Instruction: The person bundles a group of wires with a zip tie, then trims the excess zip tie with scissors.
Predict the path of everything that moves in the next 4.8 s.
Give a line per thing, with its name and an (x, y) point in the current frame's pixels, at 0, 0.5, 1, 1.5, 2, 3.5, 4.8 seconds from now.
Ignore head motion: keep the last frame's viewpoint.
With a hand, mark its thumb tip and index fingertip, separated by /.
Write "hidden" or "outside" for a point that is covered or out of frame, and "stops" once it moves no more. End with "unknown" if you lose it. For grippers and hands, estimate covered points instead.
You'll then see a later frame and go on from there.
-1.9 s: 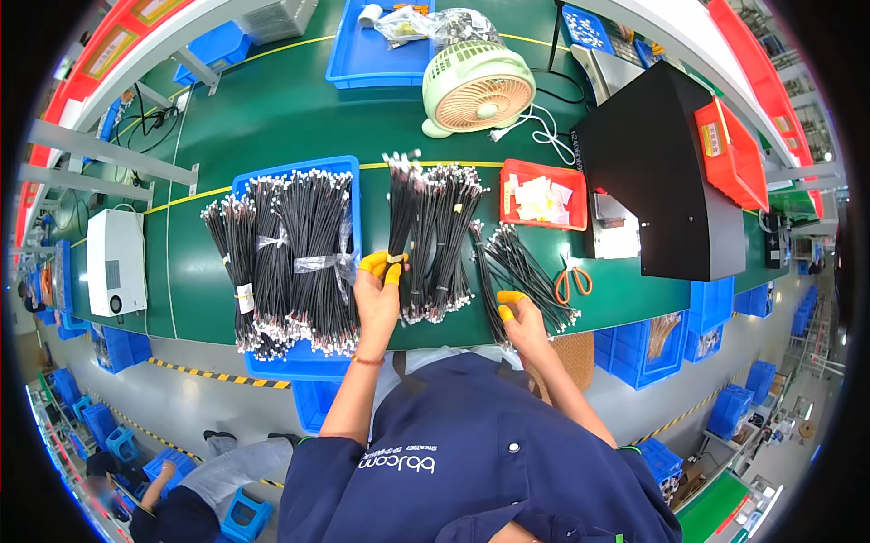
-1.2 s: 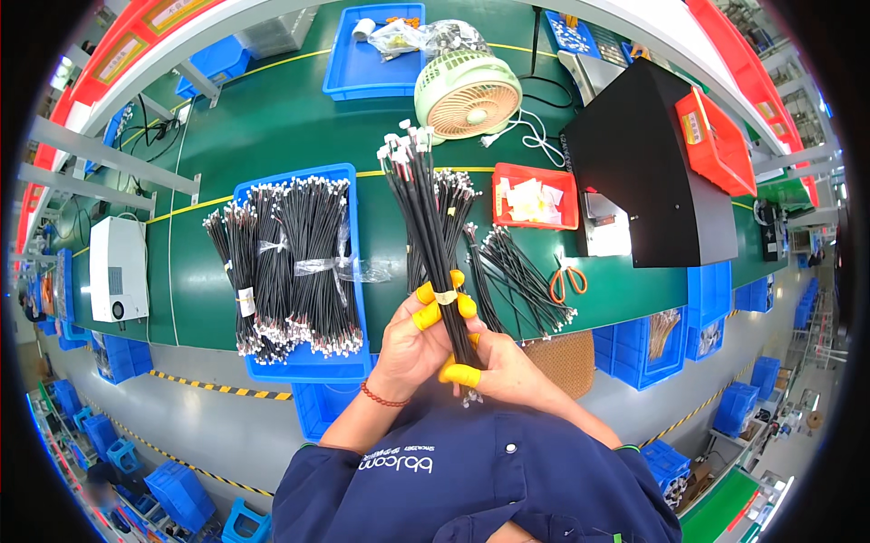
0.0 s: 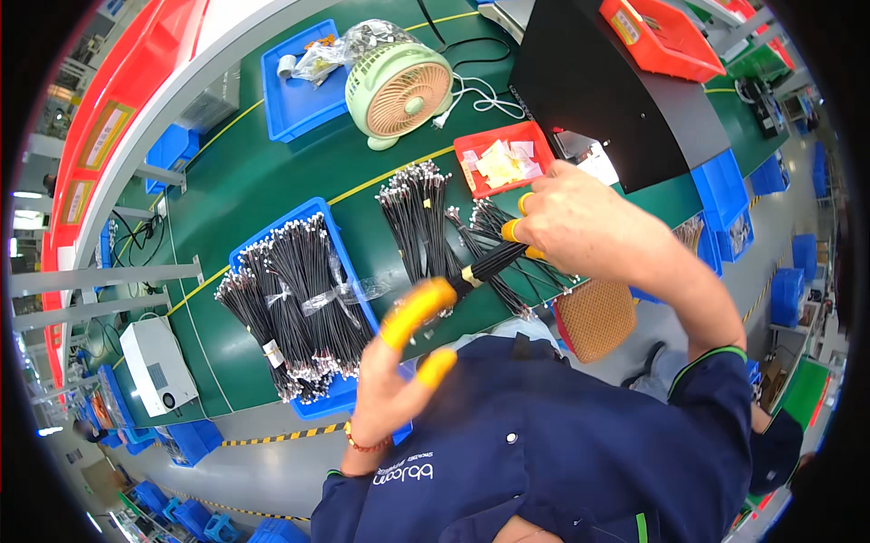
black wire bundle with tape band: (478, 271) (433, 265) (447, 265) (449, 265) (435, 252) (432, 252) (384, 277)
orange-handled scissors: (561, 227) (561, 227) (561, 227) (561, 227) (561, 227) (569, 224) (485, 363)
left hand: (451, 351)/(436, 296) (454, 313)/(463, 292) (469, 313)/(473, 298) (472, 316)/(471, 301) (459, 306)/(456, 280) (457, 313)/(454, 287) (396, 291)/(403, 264)
right hand: (544, 241)/(540, 233) (497, 256)/(493, 233) (486, 298)/(478, 275) (480, 292)/(475, 281) (486, 275)/(480, 263) (582, 233)/(577, 218) (474, 370)/(463, 338)

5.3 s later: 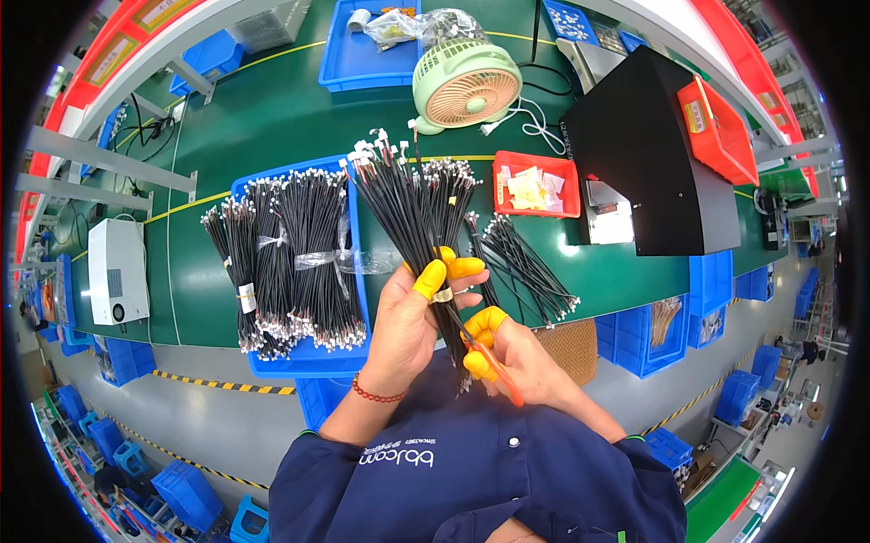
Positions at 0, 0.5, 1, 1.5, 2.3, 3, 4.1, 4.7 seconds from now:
black wire bundle with tape band: (424, 261) (429, 266) (431, 269) (431, 276) (444, 278) (453, 279) (376, 243) (384, 241)
orange-handled scissors: (489, 362) (481, 355) (481, 345) (521, 338) (511, 313) (511, 311) (568, 208) (531, 192)
left hand: (430, 263)/(450, 253) (433, 269)/(456, 264) (435, 281)/(461, 278) (438, 280)/(455, 272) (450, 286)/(467, 284) (461, 291)/(479, 283) (385, 247)/(364, 235) (418, 259)/(402, 250)
right hand: (464, 363)/(469, 339) (461, 358)/(467, 331) (460, 348)/(466, 332) (484, 343)/(491, 311) (491, 315)/(495, 296) (489, 300)/(498, 280) (568, 205)/(575, 192) (534, 195)/(532, 189)

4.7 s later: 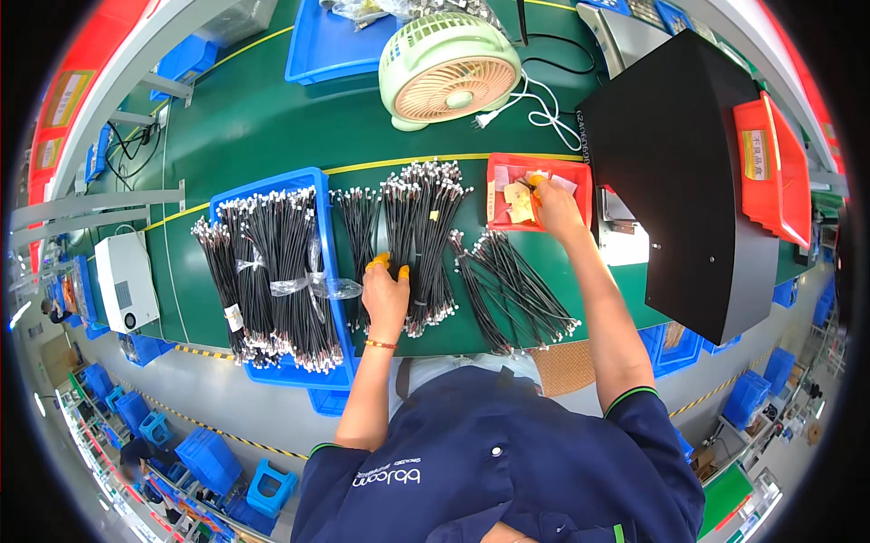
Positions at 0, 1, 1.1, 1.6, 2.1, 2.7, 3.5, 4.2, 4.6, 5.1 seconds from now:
orange-handled scissors: (534, 198) (573, 218) (575, 220) (577, 228) (575, 286) (519, 389) (494, 401) (452, 390) (447, 385) (463, 378)
black wire bundle with clear tie: (434, 244) (454, 235) (468, 227) (501, 190) (469, 236) (431, 270) (386, 296) (372, 325) (365, 329) (374, 329)
left hand: (402, 271)/(385, 262) (476, 270)/(472, 259) (490, 259)/(488, 245) (522, 217)/(515, 204) (475, 257)/(487, 231) (433, 340)/(449, 303) (373, 367)/(411, 356) (390, 365)/(392, 340) (381, 342)/(397, 337) (385, 345)/(405, 333)
right hand: (540, 198)/(538, 191) (565, 210)/(558, 196) (570, 214)/(561, 197) (564, 217)/(565, 200) (553, 275)/(562, 249) (486, 379)/(501, 345) (460, 391)/(485, 358) (410, 367)/(432, 342) (406, 382)/(419, 349) (424, 367)/(438, 337)

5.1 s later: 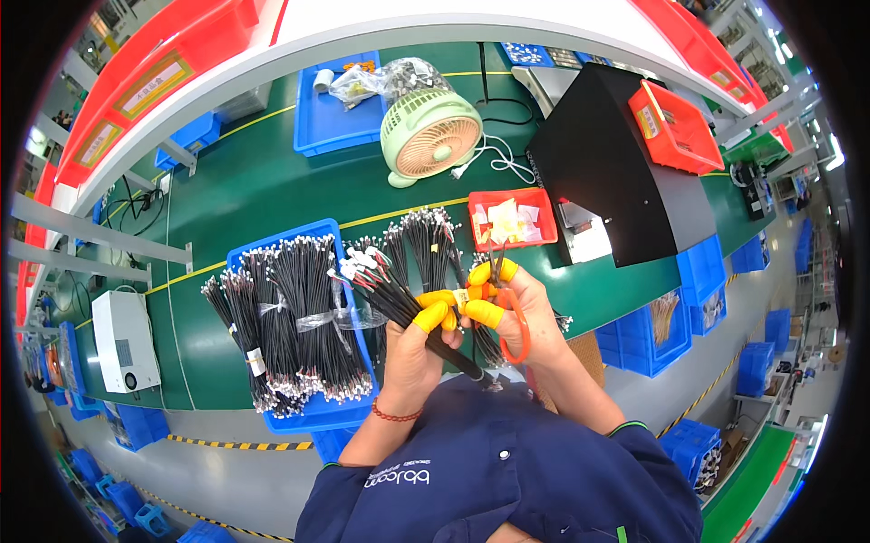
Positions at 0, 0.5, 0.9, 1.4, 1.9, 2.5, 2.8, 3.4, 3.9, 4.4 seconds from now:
orange-handled scissors: (503, 307) (505, 310) (505, 316) (498, 355) (488, 356) (481, 358) (483, 358) (482, 378) stops
black wire bundle with clear tie: (415, 318) (427, 315) (425, 320) (415, 326) (405, 325) (401, 335) (413, 323) (409, 329) stops
left hand: (436, 306)/(449, 293) (466, 322)/(467, 296) (470, 325)/(474, 304) (462, 325)/(457, 299) (454, 326)/(449, 301) (440, 330)/(444, 311) (441, 314)/(451, 305) (427, 321)/(440, 308) (432, 322)/(441, 308) (433, 326)/(448, 314)
right hand: (473, 305)/(477, 281) (472, 307)/(477, 283) (480, 303)/(487, 282) (476, 360)/(470, 354) (467, 359)/(463, 351) (463, 359)/(466, 347) (465, 369)/(461, 352) (471, 384)/(459, 384) (476, 380)/(458, 375) (476, 381)/(456, 374)

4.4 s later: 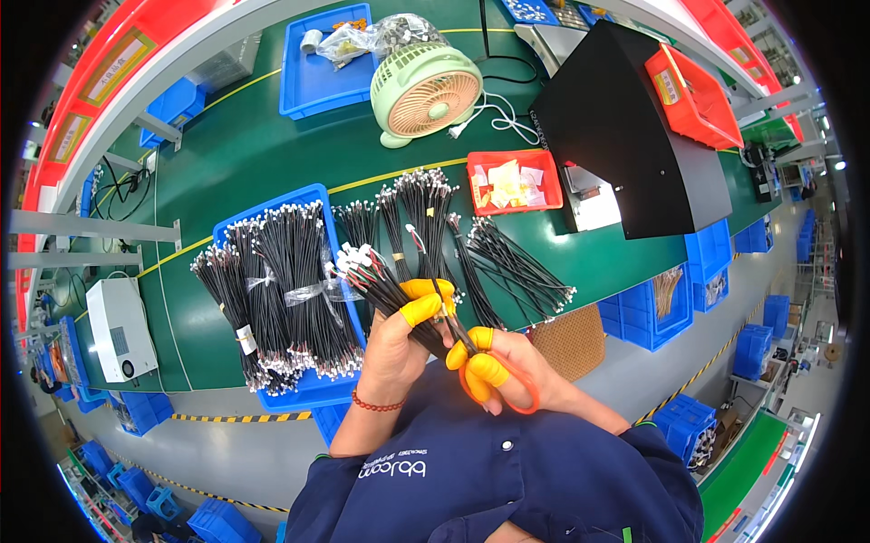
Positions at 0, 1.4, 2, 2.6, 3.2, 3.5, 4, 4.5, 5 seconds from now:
orange-handled scissors: (477, 357) (477, 343) (480, 339) (478, 336) (533, 285) (562, 249) stops
black wire bundle with clear tie: (397, 305) (406, 306) (410, 306) (410, 311) (422, 315) (404, 307) (458, 272) (492, 301) (479, 321)
left hand: (426, 302)/(443, 288) (452, 313)/(429, 274) (456, 313)/(435, 277) (454, 316)/(449, 302) (457, 313)/(453, 287) (434, 298)/(428, 285) (495, 299)/(481, 253) (497, 318)/(492, 262) (477, 337)/(469, 334)
right hand: (474, 365)/(452, 355) (464, 332)/(460, 333) (466, 327)/(468, 325) (462, 324)/(464, 320) (515, 285)/(524, 258) (565, 263)/(565, 252) (530, 288)/(527, 272) (522, 304)/(508, 299) (508, 319)/(505, 310)

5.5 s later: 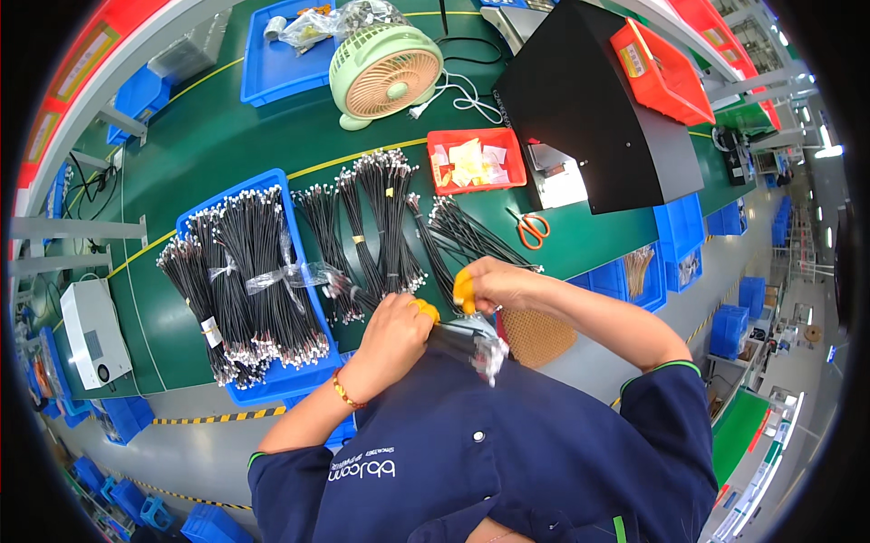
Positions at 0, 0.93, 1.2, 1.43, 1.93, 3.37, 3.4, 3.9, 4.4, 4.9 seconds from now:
black wire bundle with clear tie: (415, 320) (380, 244) (384, 244) (377, 260) (369, 277) (352, 222) stops
black wire bundle with tape band: (357, 239) (357, 239) (357, 239) (357, 239) (357, 239) (358, 237) (358, 239) (340, 240) (335, 247) (335, 257)
left hand: (427, 330)/(424, 326) (365, 259)/(371, 244) (353, 249)/(360, 233) (339, 257)/(345, 242) (327, 266)/(330, 254) (370, 259)/(353, 251) (371, 259)/(355, 251) (354, 278)/(363, 259) (354, 293)/(380, 258) (374, 302)/(388, 263)
right hand: (461, 294)/(462, 303) (480, 165)/(479, 167) (484, 166)/(484, 169) (485, 169)/(485, 170) (489, 161)/(488, 156) (411, 273)/(407, 263) (412, 277)/(407, 267) (414, 273)/(399, 262) (401, 358)/(398, 357) (412, 347)/(419, 344)

